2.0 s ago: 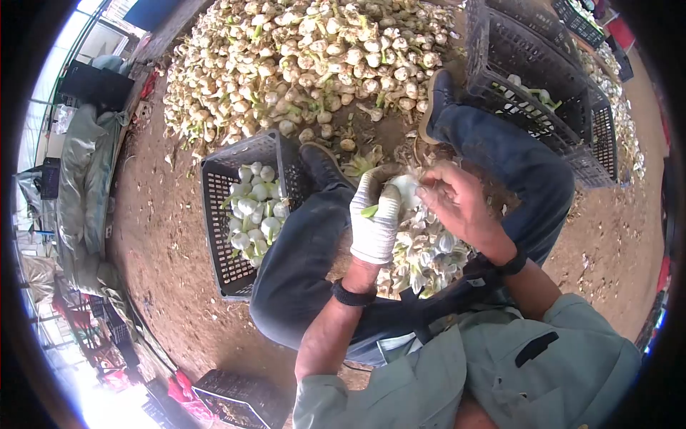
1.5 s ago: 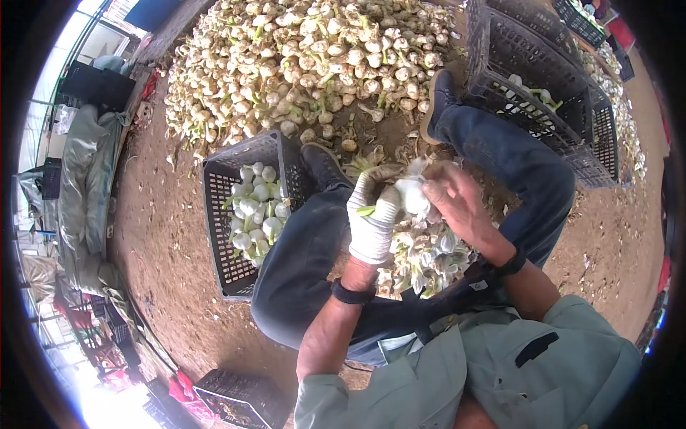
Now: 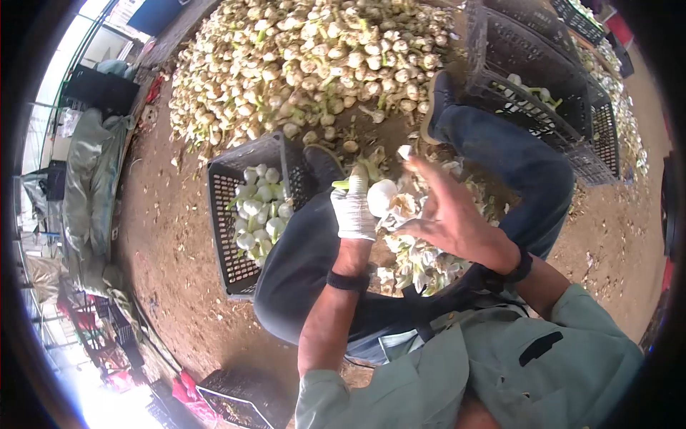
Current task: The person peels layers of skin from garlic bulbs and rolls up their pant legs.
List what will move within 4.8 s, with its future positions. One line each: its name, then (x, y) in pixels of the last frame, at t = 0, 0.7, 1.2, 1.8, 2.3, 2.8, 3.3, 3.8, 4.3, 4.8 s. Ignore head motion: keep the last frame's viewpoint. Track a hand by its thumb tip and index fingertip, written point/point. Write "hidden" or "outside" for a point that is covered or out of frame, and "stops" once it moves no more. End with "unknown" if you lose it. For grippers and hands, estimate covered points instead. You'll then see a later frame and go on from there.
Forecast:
white garlic bulb with short green stem: (383, 197) (240, 198) hidden hidden hidden hidden hidden hidden hidden hidden
garlic bulb with long thin stem: (350, 146) (350, 146) (350, 146) (346, 142) (374, 161) (379, 171) (395, 173) stops
left hand: (359, 163)/(371, 169) (227, 209)/(249, 176) (240, 197)/(265, 167) (252, 187)/(272, 164) (349, 157)/(346, 152) (378, 170)/(374, 160) (403, 182)/(383, 162) (402, 179)/(381, 158) (401, 176)/(385, 161) (387, 173)/(378, 148)
right hand: (403, 228)/(414, 158) (442, 227)/(441, 222) (381, 187)/(380, 183) (347, 139)/(346, 133) (378, 168)/(372, 142) (419, 170)/(419, 160) (400, 161)/(400, 168) (401, 157)/(398, 157) stops

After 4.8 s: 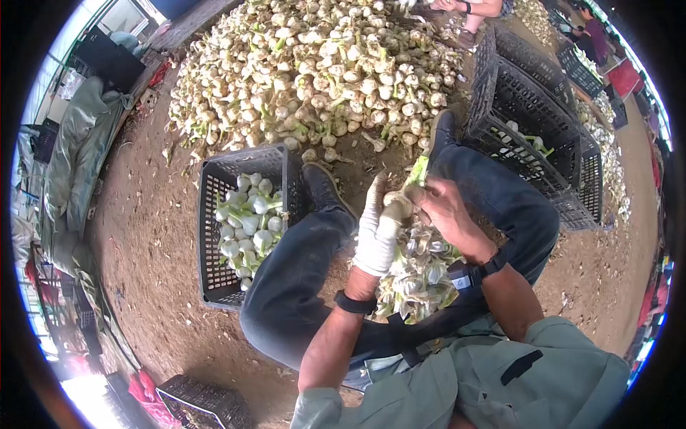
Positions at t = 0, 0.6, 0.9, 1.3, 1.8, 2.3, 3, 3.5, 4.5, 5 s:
garlic bulb with long thin stem: (399, 204) (390, 212) (391, 208) (345, 217) (382, 233) (380, 227) (399, 211) (420, 196) hidden hidden
left hand: (402, 201)/(393, 177) (380, 191)/(394, 184) (372, 187)/(395, 190) (343, 188)/(365, 185) (378, 200)/(401, 194) (376, 197)/(396, 186) (389, 199)/(392, 184) (404, 212)/(397, 186) (283, 195)/(314, 171) (342, 179)/(350, 176)
right hand: (411, 186)/(410, 190) (409, 197)/(398, 197) (408, 194)/(404, 201) (420, 199)/(415, 200) (398, 227)/(409, 224) (410, 225)/(415, 219) (430, 206)/(434, 205) (419, 202)/(418, 196) (408, 138)/(403, 132) (408, 131)/(414, 128)

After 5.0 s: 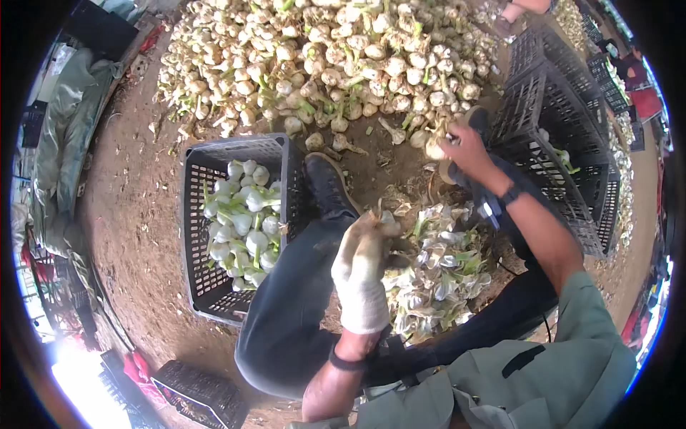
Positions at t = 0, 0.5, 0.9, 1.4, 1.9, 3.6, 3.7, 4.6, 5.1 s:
large garlic bulb with thick stem: (436, 147) (431, 248) (445, 257) (445, 272) (447, 281) (427, 270) (432, 267) (449, 275) (446, 270)
left hand: (369, 229)/(376, 212) (449, 270)/(422, 223) (464, 284)/(436, 236) (414, 261)/(454, 252) (409, 269)/(447, 260) (411, 257)/(420, 227) (420, 257)/(424, 228) (437, 274)/(438, 236) (429, 269)/(430, 237)
right hand: (443, 136)/(451, 132) (461, 236)/(464, 244) (473, 243)/(473, 250) (481, 245)/(470, 251) (483, 267)/(470, 256) (462, 260)/(475, 245) (455, 279)/(469, 270) (470, 257)/(463, 254) (457, 260)/(457, 245)

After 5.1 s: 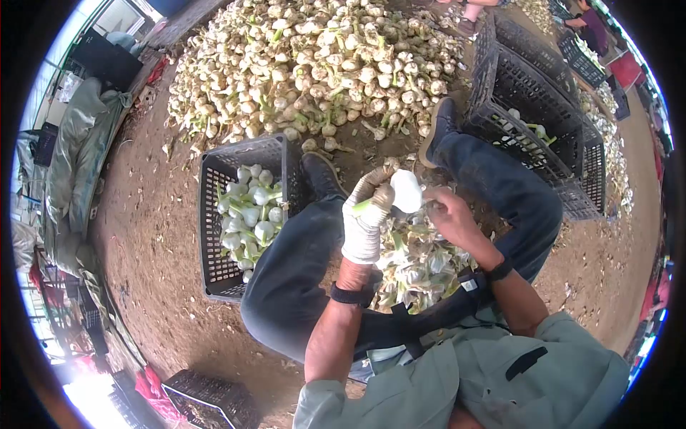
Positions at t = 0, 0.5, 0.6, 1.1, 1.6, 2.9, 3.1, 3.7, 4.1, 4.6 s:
large garlic bulb with thick stem: (404, 191) (521, 105) (531, 93) hidden hidden hidden hidden hidden hidden hidden
small garlic bulb with green stem: (391, 163) (391, 163) (391, 163) (390, 169) hidden (419, 205) (419, 205) (414, 205) (414, 201) (420, 206)
left hand: (386, 184)/(388, 170) (408, 194)/(393, 170) (415, 192)/(407, 173) (405, 191)/(402, 179) (375, 180)/(393, 180) (427, 210)/(413, 185) (427, 209)/(414, 184) (401, 183)/(416, 180) (431, 201)/(399, 164) (411, 187)/(415, 179)
right hand: (428, 205)/(426, 193) (527, 108)/(507, 100) (469, 113)/(461, 112) (396, 173)/(388, 161) (407, 199)/(399, 167) (426, 192)/(428, 200) (426, 191)/(427, 199) (427, 194)/(424, 203) (423, 185)/(419, 198) (438, 190)/(429, 204)

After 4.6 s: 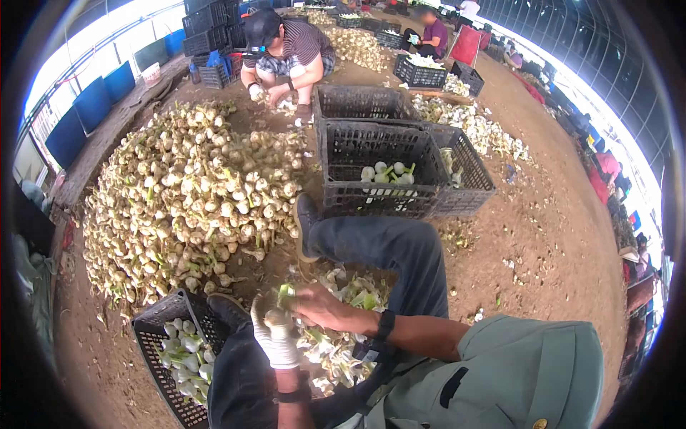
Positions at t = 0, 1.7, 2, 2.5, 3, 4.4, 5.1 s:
small garlic bulb with green stem: (279, 314) (249, 326) (272, 316) (262, 320) (265, 321) (261, 331) (264, 340)
left hand: (262, 305)/(272, 294) (228, 316)/(239, 308) (251, 307)/(261, 297) (241, 308)/(262, 290) (250, 306)/(265, 289) (253, 317)/(252, 296) (247, 322)/(256, 301)
right hand: (283, 298)/(287, 308) (309, 295)/(313, 296) (292, 321)/(286, 298) (284, 303)/(282, 294) (289, 305)/(289, 297) (286, 314)/(283, 310) (290, 327)/(301, 325)

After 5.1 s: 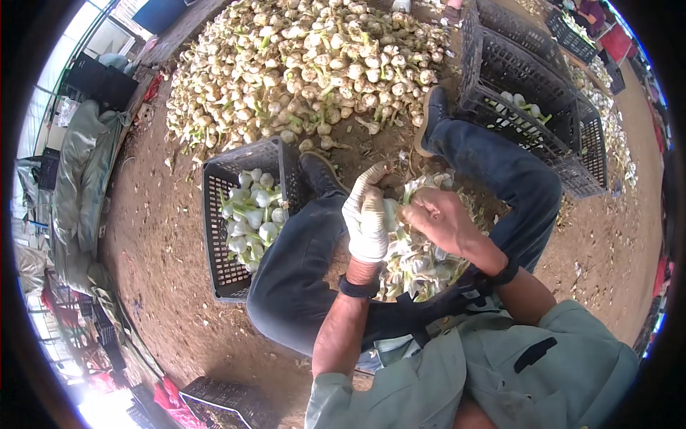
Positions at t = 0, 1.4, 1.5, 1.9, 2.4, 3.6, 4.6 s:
small garlic bulb with green stem: (390, 213) (397, 204) (413, 200) (414, 124) hidden hidden hidden
left hand: (371, 185)/(384, 165) (377, 175)/(383, 178) (412, 181)/(404, 175) (415, 193)/(415, 186) (425, 196)/(422, 187) (418, 182)/(408, 168) (423, 197)/(393, 172)
right hand: (409, 210)/(419, 213) (418, 189)/(400, 211) (428, 180)/(405, 199) (424, 102)/(408, 121) (343, 84)/(341, 64) (425, 170)/(425, 173) (423, 170)/(427, 183)

